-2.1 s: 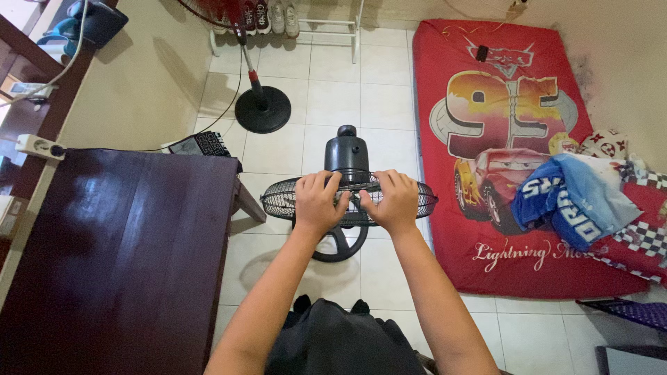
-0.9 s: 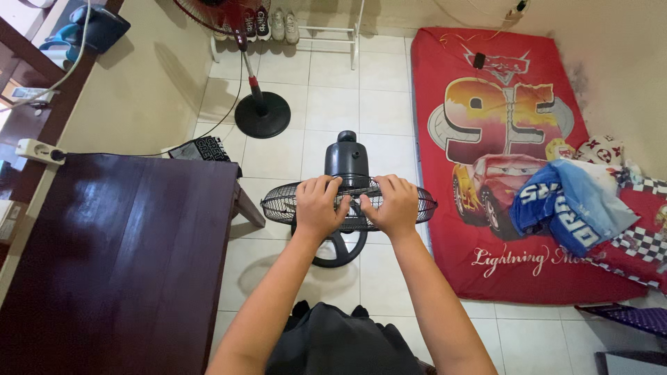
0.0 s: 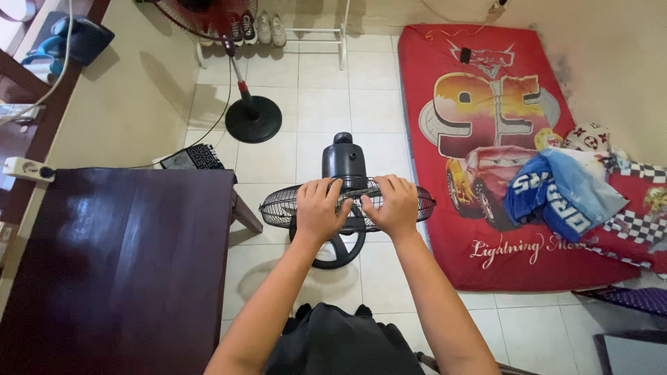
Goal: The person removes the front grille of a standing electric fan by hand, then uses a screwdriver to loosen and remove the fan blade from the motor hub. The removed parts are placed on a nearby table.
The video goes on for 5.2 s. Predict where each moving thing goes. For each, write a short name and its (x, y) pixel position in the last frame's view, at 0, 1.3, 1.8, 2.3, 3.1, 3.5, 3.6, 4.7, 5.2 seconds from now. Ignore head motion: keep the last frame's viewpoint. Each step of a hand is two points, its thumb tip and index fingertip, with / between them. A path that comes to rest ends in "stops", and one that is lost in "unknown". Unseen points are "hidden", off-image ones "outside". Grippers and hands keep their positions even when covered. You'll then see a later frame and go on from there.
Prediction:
left hand: (351, 200)/(338, 181) (420, 215)/(405, 175) (425, 195)/(402, 185) (423, 193)/(399, 185) (425, 193)/(400, 183) (424, 193)/(408, 182) (413, 193)/(405, 179) (254, 204)/(253, 207) (252, 208)/(257, 208)
right hand: (362, 197)/(375, 181) (445, 182)/(440, 178) (424, 188)/(417, 192) (446, 183)/(434, 190) (439, 192)/(420, 186) (432, 184)/(423, 180) (423, 181)/(418, 175) (255, 227)/(261, 193) (264, 228)/(262, 190)

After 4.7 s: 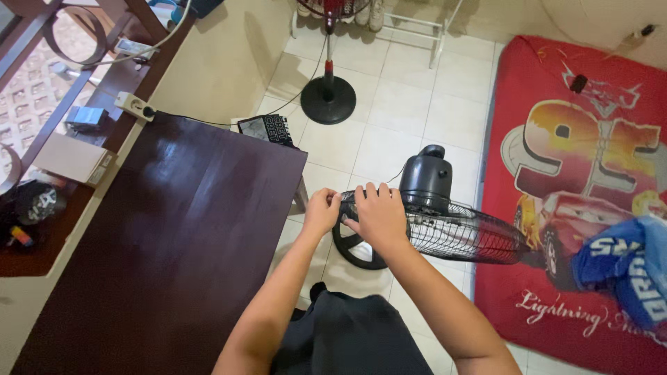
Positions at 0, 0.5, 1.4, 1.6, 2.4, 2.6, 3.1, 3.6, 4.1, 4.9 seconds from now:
left hand: (338, 195)/(335, 197) (333, 197)/(337, 198) (331, 184)/(331, 194) (330, 185)/(329, 196) (329, 183)/(330, 195) (329, 199)/(335, 196) (344, 233)/(333, 210) (342, 232)/(337, 210) (342, 230)/(332, 210) (335, 200)/(338, 206)

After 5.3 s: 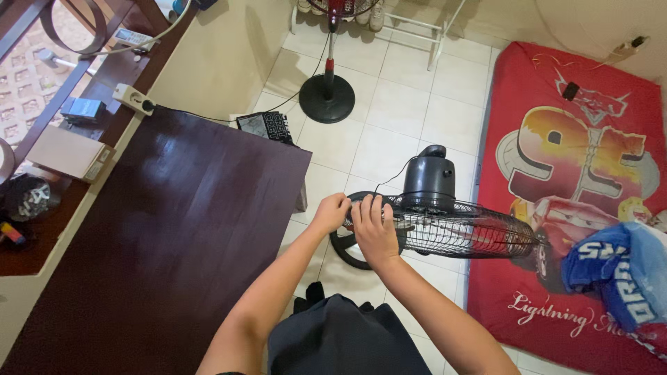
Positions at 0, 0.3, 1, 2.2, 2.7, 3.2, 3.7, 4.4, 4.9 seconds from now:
black wire front fan grille: (439, 236) (436, 235) (440, 233) (442, 233) (426, 241) (430, 237) (421, 230) stops
left hand: (349, 199)/(346, 205) (348, 197)/(350, 205) (353, 212)/(344, 193) (359, 213)/(347, 190) (338, 199)/(343, 188) (336, 205)/(334, 190) (385, 246)/(387, 234) (447, 230)/(469, 219) (462, 233)/(486, 227)
right hand: (356, 219)/(361, 200) (352, 219)/(360, 200) (359, 212)/(363, 189) (361, 219)/(368, 195) (511, 229)/(527, 215) (561, 239)/(531, 238) (503, 231)/(495, 228) (490, 240)/(486, 239) (492, 239)/(486, 240)

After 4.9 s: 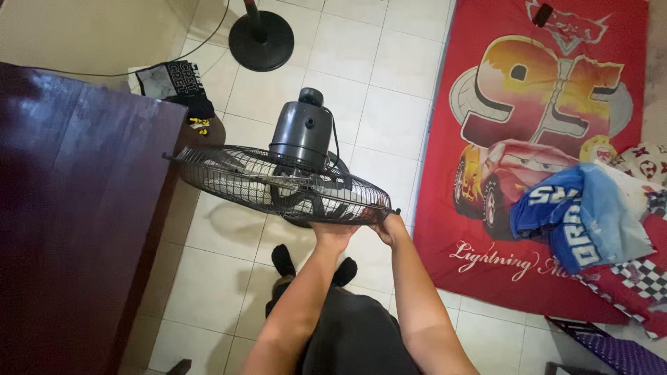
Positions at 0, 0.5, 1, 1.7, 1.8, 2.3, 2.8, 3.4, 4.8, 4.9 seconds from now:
black wire front fan grille: (280, 199) (276, 197) (272, 198) (277, 192) (279, 195) (274, 191) (273, 191) (298, 201) (323, 210) (324, 213)
left hand: (311, 201)/(339, 194) (306, 202)/(336, 193) (310, 202)/(334, 196) (307, 200)/(339, 188) (312, 195)/(340, 186) (303, 199)/(335, 189) (303, 201)/(336, 191) (228, 207)/(253, 209) (215, 159)/(246, 165) (215, 164)/(249, 171)
right hand: (374, 203)/(369, 204) (370, 208)/(365, 208) (364, 213)/(362, 212) (377, 201)/(368, 202) (373, 202)/(369, 201) (371, 200)/(365, 198) (373, 197)/(363, 194) (398, 203)/(371, 198) (324, 193)/(319, 189) (335, 193)/(330, 188)

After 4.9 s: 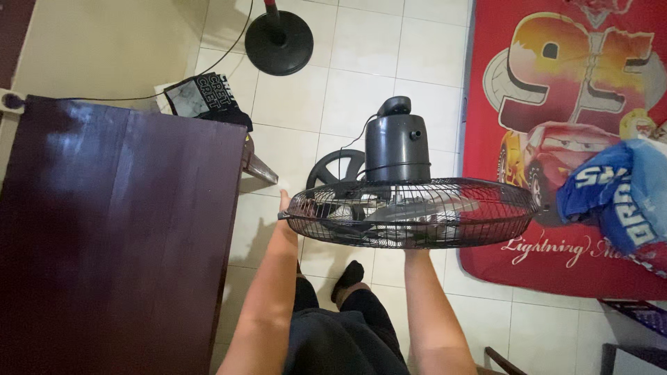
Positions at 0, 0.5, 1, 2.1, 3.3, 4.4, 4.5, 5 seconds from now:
black wire front fan grille: (411, 226) (410, 221) (406, 225) (397, 223) (400, 223) (400, 193) (399, 196) (402, 242)
left hand: (282, 186)/(318, 189) (288, 187)/(313, 190) (308, 194)/(316, 193) (294, 183)/(306, 178) (368, 188)/(390, 186) (360, 178)/(389, 171) (357, 179)/(387, 173) (269, 188)/(302, 175)
right hand: (423, 204)/(416, 199) (466, 198)/(458, 191) (467, 193)/(457, 186) (467, 200)/(456, 191) (487, 216)/(477, 202) (489, 221)/(480, 212) (488, 220)/(478, 211) (490, 224)/(472, 209)

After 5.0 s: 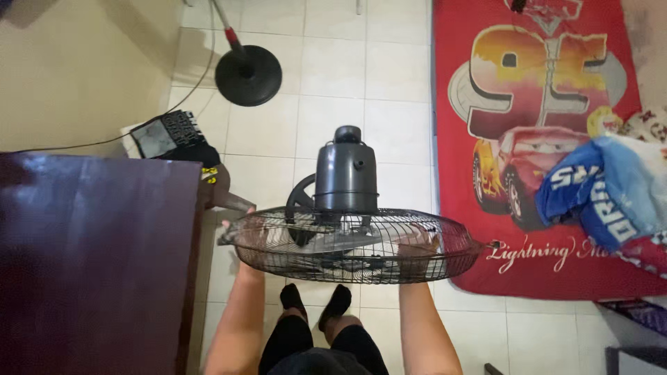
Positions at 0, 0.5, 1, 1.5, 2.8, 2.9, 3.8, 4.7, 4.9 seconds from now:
black wire front fan grille: (356, 258) (347, 252) (351, 260) (346, 302) outside outside outside outside outside
left hand: (227, 222)/(259, 206) (210, 232)/(239, 215) (215, 238)/(234, 221) (216, 282)/(224, 262) outside outside outside outside outside
right hand: (435, 232)/(418, 220) (474, 234)/(454, 210) (479, 250)/(460, 222) (474, 284)/(446, 263) (109, 365)/(106, 338) (91, 362)/(73, 366) outside/(39, 363) outside outside

